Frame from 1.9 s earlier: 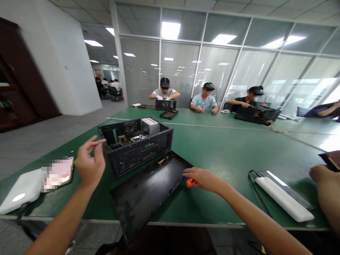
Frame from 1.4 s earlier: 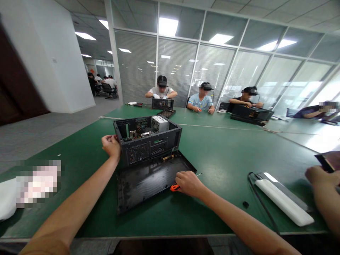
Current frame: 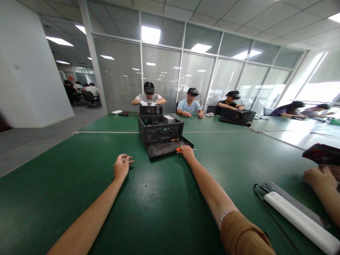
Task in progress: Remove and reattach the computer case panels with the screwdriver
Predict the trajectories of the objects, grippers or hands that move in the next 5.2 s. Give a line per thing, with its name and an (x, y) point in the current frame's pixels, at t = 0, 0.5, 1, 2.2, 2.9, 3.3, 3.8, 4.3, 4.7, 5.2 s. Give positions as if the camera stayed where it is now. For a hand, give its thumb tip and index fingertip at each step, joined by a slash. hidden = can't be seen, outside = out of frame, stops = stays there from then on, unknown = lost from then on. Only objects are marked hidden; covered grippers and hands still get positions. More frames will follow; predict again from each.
orange-handled screwdriver: (182, 150) (177, 145) (174, 145) (163, 150) (164, 164) (159, 188) (155, 190) stops
plain black case panel: (168, 148) (165, 143) (163, 143) (162, 142) (162, 146) stops
left hand: (129, 157)/(127, 156) (129, 157)/(127, 156) (129, 156)/(127, 156) (135, 159)/(133, 158) (140, 166)/(141, 164) (141, 184)/(141, 180) (139, 182)/(140, 177) stops
right hand: (177, 153)/(182, 149) (173, 148)/(177, 146) (171, 147)/(175, 145) (163, 151)/(164, 150) (160, 161)/(162, 159) (168, 181)/(159, 191) (159, 196)/(157, 190) (159, 197)/(156, 188) (160, 192)/(156, 187) (158, 196)/(156, 190)

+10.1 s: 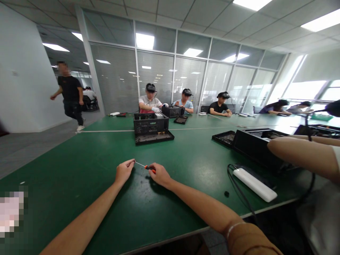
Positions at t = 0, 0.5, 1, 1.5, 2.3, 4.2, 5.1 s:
orange-handled screwdriver: (147, 167) (146, 167) (146, 168) (147, 168) (212, 188) (174, 154) (178, 175)
black computer case with perforated sides: (260, 146) (260, 146) (260, 146) (260, 146) (209, 145) (126, 170) (106, 160)
black lattice case panel: (224, 138) (224, 138) (224, 138) (224, 138) (224, 138) (168, 146) (155, 184)
left hand: (135, 162)/(135, 160) (134, 162)/(135, 160) (135, 162)/(135, 160) (134, 162)/(135, 160) (200, 136)/(202, 137) (113, 190)/(116, 188) (87, 153)/(86, 151)
right hand: (150, 171)/(149, 168) (149, 170)/(149, 170) (149, 173)/(148, 170) (150, 173)/(149, 169) (219, 200)/(213, 188) (173, 158)/(173, 160) (176, 183)/(174, 185)

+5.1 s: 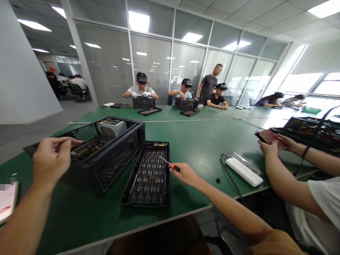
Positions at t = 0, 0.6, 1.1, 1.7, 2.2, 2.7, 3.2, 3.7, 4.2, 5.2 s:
orange-handled screwdriver: (172, 166) (162, 185) (175, 151) (181, 143) (167, 134) stops
black computer case with perforated sides: (98, 152) (95, 156) (92, 161) stops
black lattice case panel: (149, 174) (142, 180) (142, 182) (142, 184) (141, 187) (143, 187) (143, 187) (143, 187) (143, 185) (146, 185)
right hand: (171, 173)/(169, 174) (163, 189)/(157, 182) (177, 155)/(176, 151) (182, 145)/(181, 141) (166, 133)/(165, 129) (167, 135)/(166, 131) (164, 135)/(166, 133) (165, 134)/(166, 132) stops

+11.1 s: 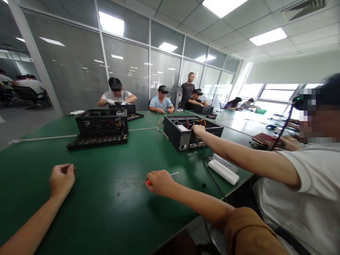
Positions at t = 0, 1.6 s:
orange-handled screwdriver: (157, 180) (219, 174)
black computer case with loose cables: (191, 133) (185, 148)
left hand: (74, 166)/(71, 166) (164, 145)/(165, 146)
right hand: (147, 185)/(151, 182) (210, 171)/(217, 162)

